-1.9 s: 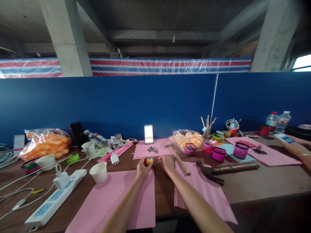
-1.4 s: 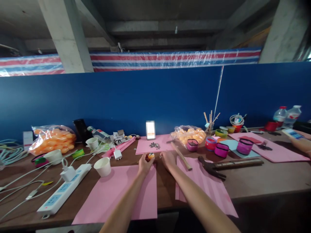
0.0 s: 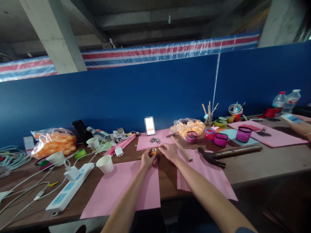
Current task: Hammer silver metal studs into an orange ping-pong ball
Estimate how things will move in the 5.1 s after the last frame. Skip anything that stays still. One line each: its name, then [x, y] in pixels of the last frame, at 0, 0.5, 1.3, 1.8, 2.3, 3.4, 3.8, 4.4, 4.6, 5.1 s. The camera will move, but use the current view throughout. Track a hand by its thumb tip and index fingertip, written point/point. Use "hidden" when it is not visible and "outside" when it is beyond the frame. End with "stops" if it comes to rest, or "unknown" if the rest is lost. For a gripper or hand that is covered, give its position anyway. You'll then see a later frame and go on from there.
right hand: [161, 148]/[160, 149] [162, 148]/[160, 149] [160, 148]/[159, 148] [158, 151]/[157, 151] [157, 150]/[157, 152] [157, 151]/[157, 153] stops

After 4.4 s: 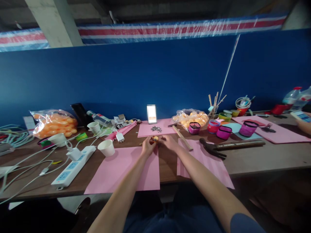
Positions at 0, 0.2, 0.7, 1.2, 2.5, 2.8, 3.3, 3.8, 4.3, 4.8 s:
small hammer with light wooden handle: [182, 138] [182, 138] [182, 138] [182, 138] [181, 135] [181, 134] [180, 131] [176, 140] [167, 147] [164, 149]
right hand: [158, 140]/[158, 142] [158, 140]/[158, 142] [158, 140]/[158, 142] [158, 141]/[158, 141] [162, 129]/[161, 129] [177, 138]/[176, 131] [182, 133]/[179, 133] [177, 141]/[175, 144] [171, 152]/[171, 156] [170, 155]/[170, 158]

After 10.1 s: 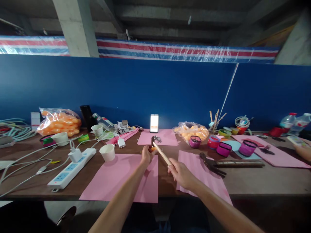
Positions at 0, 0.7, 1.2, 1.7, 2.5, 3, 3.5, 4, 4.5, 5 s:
small hammer with light wooden handle: [165, 158] [178, 145] [184, 148] [184, 149] [189, 154] stops
right hand: [170, 165]/[168, 168] [183, 152]/[182, 152] [189, 153]/[187, 153] [188, 153]/[185, 150] [164, 149]/[163, 150] [164, 149]/[163, 149] [164, 147]/[162, 147] [163, 145]/[161, 147] [163, 145]/[161, 145] [161, 147]/[160, 148]

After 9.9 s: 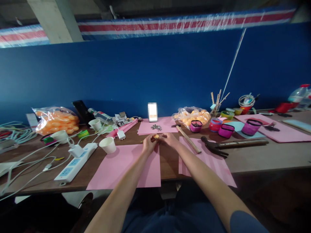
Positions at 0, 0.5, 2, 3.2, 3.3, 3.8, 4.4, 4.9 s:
small hammer with light wooden handle: [189, 140] [189, 140] [189, 140] [189, 140] [189, 140] [187, 139] [170, 139] [167, 144]
right hand: [158, 138]/[159, 139] [157, 138]/[159, 139] [160, 136]/[159, 136] [151, 139]/[148, 136] [161, 137]/[160, 134] [186, 137]/[185, 135] [175, 143]/[168, 136] [173, 146]/[166, 139]

